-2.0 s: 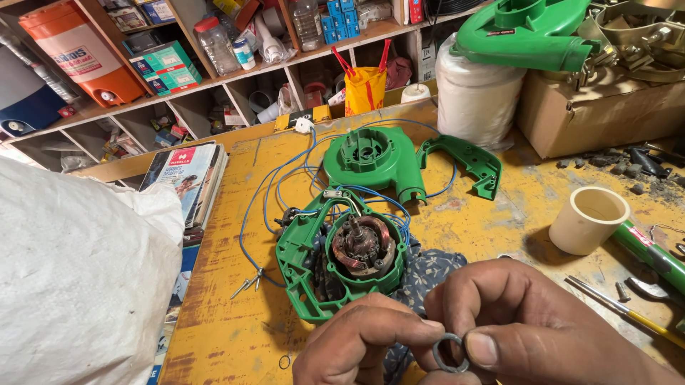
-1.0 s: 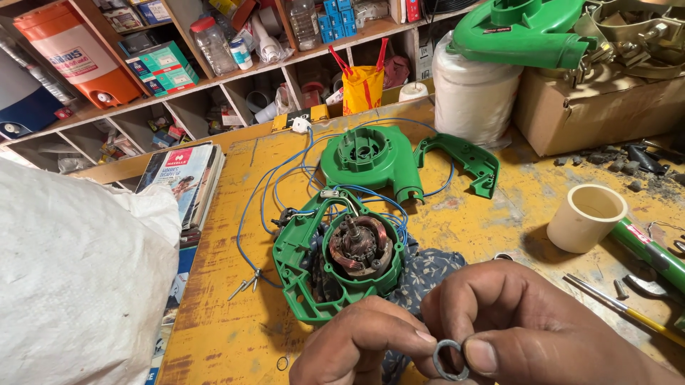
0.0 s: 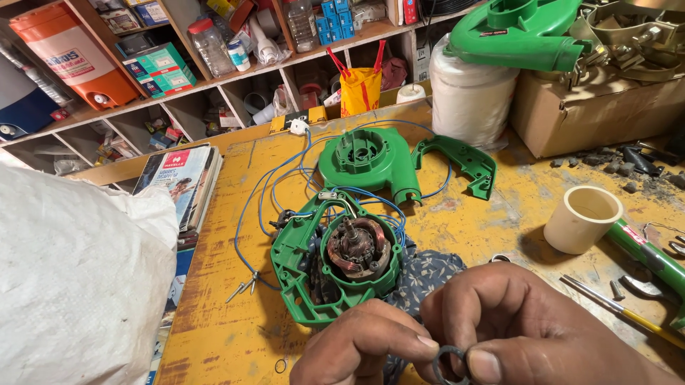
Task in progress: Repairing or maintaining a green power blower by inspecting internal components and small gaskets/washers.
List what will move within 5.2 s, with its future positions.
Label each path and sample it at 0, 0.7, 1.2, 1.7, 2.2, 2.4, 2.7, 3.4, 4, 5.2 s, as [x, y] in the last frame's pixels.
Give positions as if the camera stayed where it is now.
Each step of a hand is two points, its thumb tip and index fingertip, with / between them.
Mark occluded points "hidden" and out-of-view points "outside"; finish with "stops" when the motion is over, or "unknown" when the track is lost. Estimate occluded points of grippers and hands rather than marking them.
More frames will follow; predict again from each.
thin black washer ring: [452, 367] [458, 369] [457, 371] [459, 371] [459, 372] [456, 371] [455, 370] [446, 354] [438, 350] outside
left hand: [402, 374]/[420, 352] [414, 375]/[426, 358] [408, 370]/[426, 358] [418, 380]/[428, 362] [421, 381]/[428, 365] [421, 381]/[427, 364] [419, 380]/[426, 362] [420, 356]/[419, 347] [419, 356]/[408, 333] outside
right hand: [475, 363]/[477, 363] [480, 364]/[486, 360] [482, 368]/[489, 367] [476, 369]/[485, 363] [477, 373]/[483, 365] [476, 371]/[482, 363] [479, 371]/[485, 363] [468, 355]/[472, 353] [462, 354]/[466, 350] [577, 201]/[575, 229]

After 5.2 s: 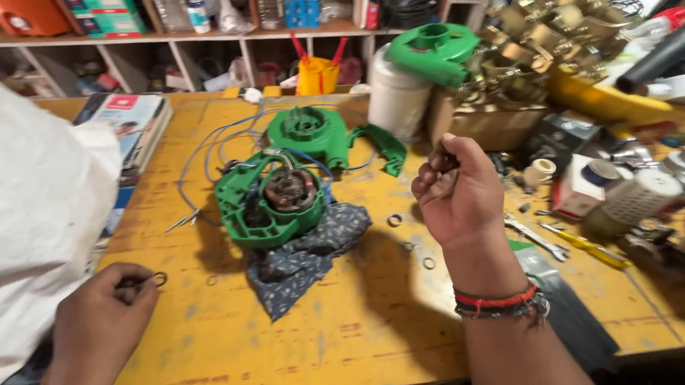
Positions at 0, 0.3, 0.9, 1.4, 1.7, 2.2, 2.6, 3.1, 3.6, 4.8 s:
dark grey washer ring: [428, 263] [428, 263] [430, 260] outside outside outside outside outside outside hidden
left hand: [153, 286]/[144, 279] [148, 281]/[140, 274] [134, 274]/[126, 274] outside/[342, 378] outside outside outside outside outside [301, 384]/[304, 374]
right hand: [455, 136]/[451, 154] [445, 251]/[447, 249] [438, 261]/[433, 263] [378, 382]/outside outside outside outside outside outside outside/[438, 378]

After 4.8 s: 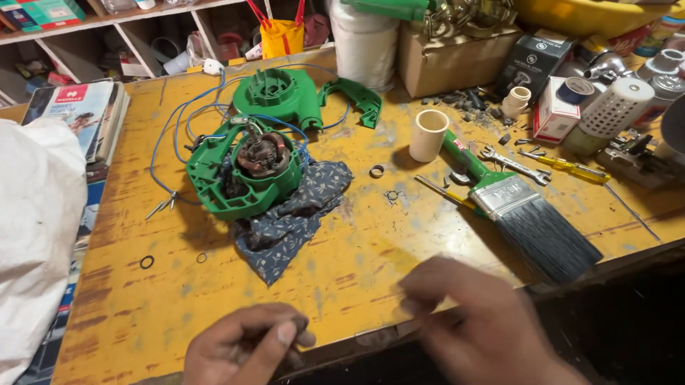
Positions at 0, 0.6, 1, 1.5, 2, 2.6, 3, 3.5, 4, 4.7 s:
left hand: [288, 331]/[290, 322] [402, 278]/[401, 278] [413, 281]/[410, 276] [416, 293]/[411, 289] [413, 296]/[419, 286] [410, 282]/[411, 263] [430, 310]/[413, 262] [454, 338]/[425, 271] [453, 343]/[416, 270] [460, 346]/[417, 271]
right hand: [409, 314]/[406, 294] [491, 333]/[490, 322] outside/[463, 380] outside/[459, 384] outside outside/[451, 384] [474, 261]/[474, 256] [466, 245]/[464, 241] stops

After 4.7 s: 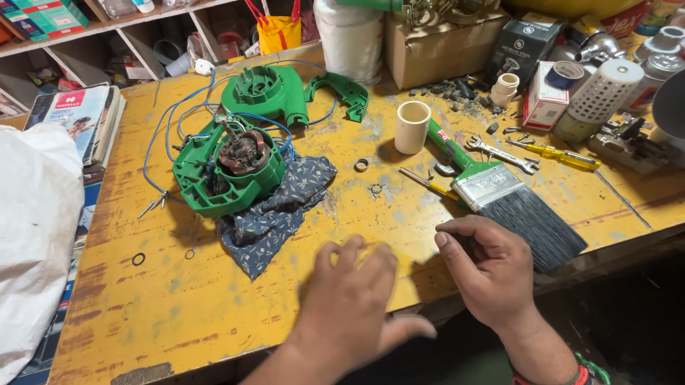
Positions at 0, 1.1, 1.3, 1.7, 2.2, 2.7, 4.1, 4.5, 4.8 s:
dark grey washer ring: hidden hidden [323, 307] [315, 322] [304, 332] [276, 315] hidden [405, 270] [403, 262]
left hand: [432, 338]/[392, 261] [338, 318]/[340, 312] [310, 305]/[322, 312] [296, 317]/[305, 325] [289, 322]/[277, 336] [258, 314]/[264, 322] [364, 277]/[361, 274] [388, 289]/[394, 280] [401, 295]/[400, 272]
right hand: [443, 238]/[442, 232] [433, 236]/[435, 225] [429, 235]/[431, 225] [430, 231]/[433, 222] [432, 232]/[433, 223] [431, 234]/[432, 225] [444, 252]/[446, 246] [463, 259]/[462, 255] [459, 260]/[456, 253]

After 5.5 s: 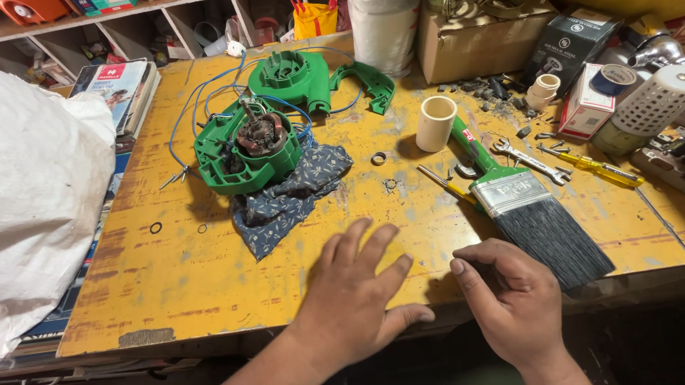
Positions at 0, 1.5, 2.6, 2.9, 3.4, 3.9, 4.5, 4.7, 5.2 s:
green-handled paint brush: [510, 194] [510, 194] [617, 222] [445, 246] [530, 204] [614, 163] [533, 187] stops
blue floral cloth rag: [287, 199] [287, 199] [287, 199] [287, 199] [287, 199] [287, 199] [287, 199] [283, 186] [294, 181]
left hand: [420, 307]/[396, 253] [372, 307]/[370, 294] [288, 244]/[294, 248] [316, 277]/[314, 277] [304, 249]/[303, 252] [223, 236]/[231, 236] [222, 240]/[233, 240] [217, 235]/[227, 237] [248, 215]/[255, 215]
right hand: [459, 264]/[457, 259] [472, 265]/[469, 253] [579, 256]/[604, 230] [423, 279]/[472, 244] unknown

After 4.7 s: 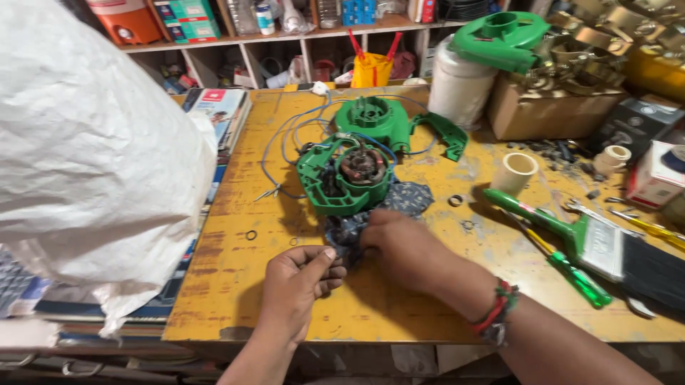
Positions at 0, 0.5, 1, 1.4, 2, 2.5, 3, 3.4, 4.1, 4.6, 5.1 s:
dark grey washer ring: hidden hidden hidden hidden hidden hidden [431, 119] [501, 3] outside outside outside
left hand: [328, 253]/[332, 255] [350, 239]/[354, 239] [350, 236]/[356, 236] [355, 237]/[359, 237] [355, 236]/[359, 238] [329, 240]/[333, 245] [416, 119]/[421, 131] [483, 9]/[480, 30] [463, 2]/[475, 19] outside/[477, 1] [471, 4]/[476, 8]
right hand: [373, 256]/[368, 254] [367, 235]/[362, 226] [358, 228]/[364, 235] [364, 235]/[368, 237] [362, 231]/[368, 235] [374, 235]/[375, 237] [455, 124]/[437, 101] outside outside outside outside

